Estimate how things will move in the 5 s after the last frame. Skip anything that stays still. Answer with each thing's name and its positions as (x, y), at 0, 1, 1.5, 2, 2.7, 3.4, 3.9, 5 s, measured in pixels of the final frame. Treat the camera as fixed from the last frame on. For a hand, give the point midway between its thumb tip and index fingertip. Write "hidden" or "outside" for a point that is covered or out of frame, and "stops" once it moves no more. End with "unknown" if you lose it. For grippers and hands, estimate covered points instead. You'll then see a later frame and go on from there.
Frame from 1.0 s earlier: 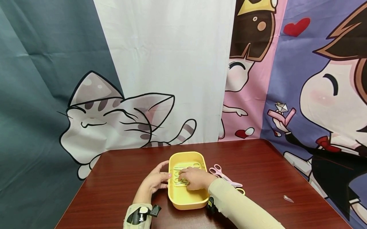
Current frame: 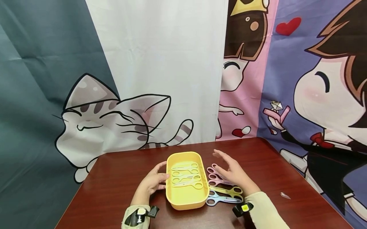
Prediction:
yellow scissors: (227, 191) (227, 191) (222, 190) (220, 188) (223, 182) (246, 178) (246, 180) (248, 180)
right hand: (214, 160) (219, 183) (220, 190) (220, 191) (219, 184) (241, 177) (242, 179) (251, 179)

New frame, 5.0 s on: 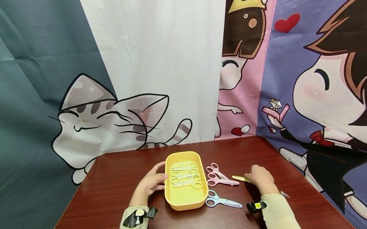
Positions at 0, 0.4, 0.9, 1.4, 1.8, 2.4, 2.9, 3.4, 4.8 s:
pink scissors: (221, 181) (221, 181) (221, 181) (221, 181) (221, 181) (219, 181) (220, 181) (218, 173) (183, 187)
right hand: (250, 178) (250, 174) (253, 175) (247, 179) (243, 179) (224, 183) (224, 183) (223, 177) (186, 189)

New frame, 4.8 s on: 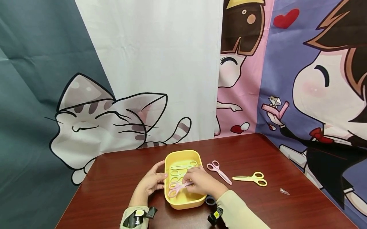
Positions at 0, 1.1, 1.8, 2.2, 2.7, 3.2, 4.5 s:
yellow scissors: (180, 183) (180, 183) (180, 183) (180, 183) (180, 183) (187, 186) (187, 184)
right hand: (185, 188) (188, 194) (187, 187) (191, 178) (192, 182) (194, 184) (191, 183)

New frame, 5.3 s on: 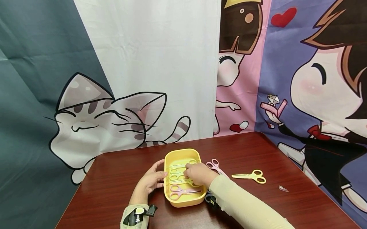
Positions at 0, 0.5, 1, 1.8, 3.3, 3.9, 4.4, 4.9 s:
pink scissors: (217, 169) (217, 169) (217, 169) (218, 169) (213, 159) (197, 150) (184, 154) (180, 162)
right hand: (191, 181) (188, 175) (195, 157) (216, 167) (213, 161) (198, 153) (184, 156) (180, 164)

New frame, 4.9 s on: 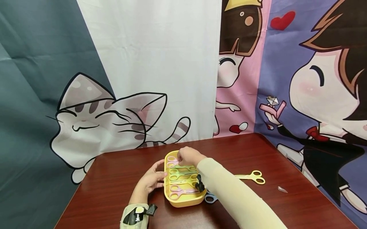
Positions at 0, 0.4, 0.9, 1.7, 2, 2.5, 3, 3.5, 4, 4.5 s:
pink scissors: (180, 162) (181, 167) stops
right hand: (180, 164) (181, 169) (181, 169) (183, 169) (183, 168) (185, 161) (192, 154) (211, 156) (231, 161) (247, 167)

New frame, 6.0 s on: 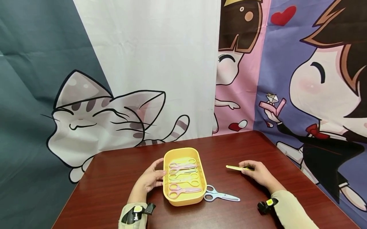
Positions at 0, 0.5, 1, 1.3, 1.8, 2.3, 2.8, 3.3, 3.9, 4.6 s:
yellow scissors: (242, 169) (226, 158) (200, 156) (190, 161) (184, 168) (183, 174) (181, 176) stops
right hand: (240, 170) (224, 157) (198, 155) (187, 161) (181, 166) (181, 169) (181, 172) (181, 173) (180, 174) (180, 177)

